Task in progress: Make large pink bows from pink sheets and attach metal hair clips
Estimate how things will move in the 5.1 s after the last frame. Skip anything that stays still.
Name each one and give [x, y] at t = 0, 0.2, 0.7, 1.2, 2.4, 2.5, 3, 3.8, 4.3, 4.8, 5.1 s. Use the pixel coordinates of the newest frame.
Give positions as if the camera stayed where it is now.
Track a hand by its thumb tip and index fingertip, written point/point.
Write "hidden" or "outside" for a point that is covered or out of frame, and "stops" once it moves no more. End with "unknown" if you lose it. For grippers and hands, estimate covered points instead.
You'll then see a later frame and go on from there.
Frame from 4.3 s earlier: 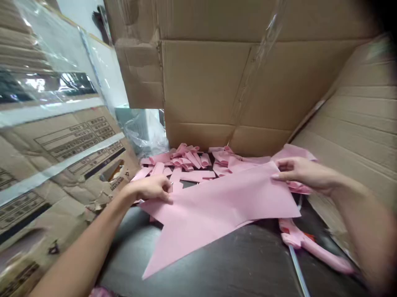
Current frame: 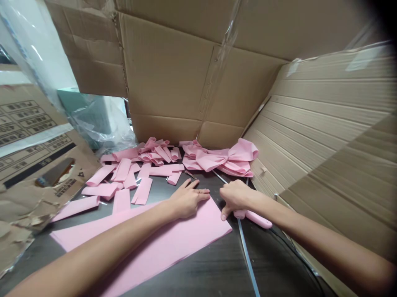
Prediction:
large pink sheet with notched ends: [158, 241] [158, 240] [158, 242] [152, 246] [156, 245] [157, 246] [154, 247] [160, 239] [142, 271] [149, 229] [129, 198]
left hand: [197, 204]/[212, 198] [197, 204]/[212, 199] [212, 212]/[211, 197] [220, 237]/[221, 207] [214, 208]/[213, 199] [215, 206]/[213, 202] [216, 208]/[212, 202] [200, 195]/[205, 188] [181, 226]/[196, 205] [40, 250]/[68, 229] [11, 217]/[17, 210]
right hand: [221, 220]/[228, 204] [227, 228]/[232, 211] [228, 230]/[227, 210] [228, 215]/[229, 205] [221, 212]/[228, 200] [222, 214]/[229, 202] [229, 225]/[234, 211] [232, 200]/[243, 200] [198, 233]/[171, 198] [186, 174]/[204, 165] [182, 158]/[192, 154]

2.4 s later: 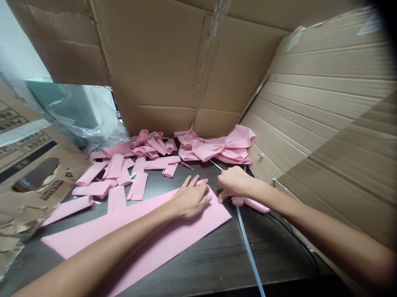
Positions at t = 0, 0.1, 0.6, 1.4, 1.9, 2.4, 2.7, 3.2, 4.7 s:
large pink sheet with notched ends: [155, 239] [156, 240] [153, 242] [158, 234] [135, 275] [138, 232] [117, 198] [124, 209] [144, 248]
left hand: [211, 198]/[210, 189] [212, 197]/[210, 192] [213, 198]/[209, 192] [196, 187]/[201, 179] [175, 224]/[189, 201] [0, 274]/[42, 242] outside [98, 236]/[109, 225] unknown
right hand: [219, 201]/[225, 189] [219, 203]/[226, 191] [227, 214]/[231, 199] [229, 189]/[240, 188] [193, 229]/[163, 195] [177, 167]/[196, 157] [174, 151]/[184, 145] [141, 214]/[131, 207] [169, 270]/[169, 274]

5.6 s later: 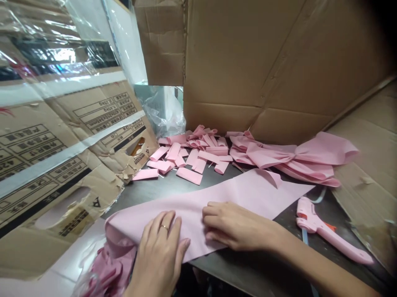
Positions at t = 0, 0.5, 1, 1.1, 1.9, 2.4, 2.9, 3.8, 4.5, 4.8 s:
large pink sheet with notched ends: [192, 219] [185, 211] [189, 202] [189, 202] [189, 191] [192, 192] [183, 192] [180, 194] [181, 189] [180, 188]
left hand: [183, 241]/[183, 223] [171, 226]/[175, 206] [177, 223]/[185, 227] [181, 224]/[185, 226] [179, 214]/[178, 213] [179, 214]/[177, 215] [179, 218]/[179, 217] [181, 216]/[181, 213] [173, 208]/[174, 213] [171, 207]/[174, 211]
right hand: [208, 238]/[211, 236] [200, 233]/[195, 202] [203, 217]/[198, 210] [205, 217]/[197, 217] [203, 206]/[200, 200] [210, 197]/[210, 187] [196, 210]/[187, 207] [187, 213]/[183, 207] [189, 203]/[192, 206] [191, 201]/[192, 206]

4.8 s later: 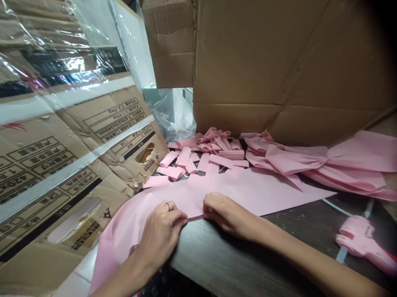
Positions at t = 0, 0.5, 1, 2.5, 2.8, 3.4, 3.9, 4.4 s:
left hand: [184, 218]/[188, 223] [181, 215]/[182, 223] [173, 218]/[182, 217] [192, 203]/[188, 209] [189, 203]/[188, 209] [183, 205]/[182, 210] [186, 205]/[184, 210] [185, 205]/[186, 209]
right hand: [207, 212]/[208, 218] [208, 208]/[206, 216] [209, 205]/[202, 210] [203, 201]/[200, 207] [195, 203]/[195, 206] [200, 202]/[199, 207] [203, 201]/[204, 206] [208, 198]/[205, 205]

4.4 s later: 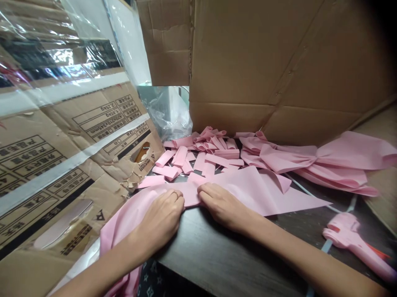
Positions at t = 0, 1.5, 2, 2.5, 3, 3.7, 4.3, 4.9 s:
left hand: [181, 206]/[182, 209] [180, 193]/[186, 196] [190, 196]/[187, 199] [186, 197]/[186, 199] [186, 200]/[186, 203] [183, 197]/[187, 197] [181, 196]/[181, 198] [177, 197]/[179, 201]
right hand: [204, 198]/[201, 205] [203, 191]/[195, 192] [203, 193]/[201, 199] [197, 195]/[198, 199] [201, 196]/[201, 203] [202, 195]/[198, 199] [206, 195]/[198, 198] [204, 196]/[198, 203]

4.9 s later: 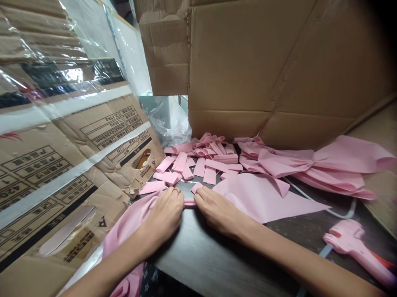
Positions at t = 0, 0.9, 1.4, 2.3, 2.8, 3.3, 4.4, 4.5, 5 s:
large pink sheet with notched ends: [189, 203] [188, 217] [188, 218] [196, 220] [224, 203] [243, 196] [236, 201] [235, 202] [251, 210]
thin wire twist tie: hidden [191, 182] [191, 182] [193, 181] [215, 186] [246, 194] hidden hidden hidden
left hand: [178, 202]/[180, 207] [179, 216]/[177, 220] [179, 216]/[180, 218] [177, 221]/[190, 227] [211, 204]/[226, 210] [236, 195]/[238, 196] [231, 200]/[226, 206] [231, 201]/[226, 206] [303, 147]/[291, 149]
right hand: [204, 201]/[199, 208] [200, 217]/[202, 225] [204, 214]/[199, 222] [199, 181]/[203, 180] [229, 204]/[224, 201] [252, 196]/[248, 200] [243, 203]/[237, 204] [243, 202]/[240, 206] [237, 215]/[239, 216]

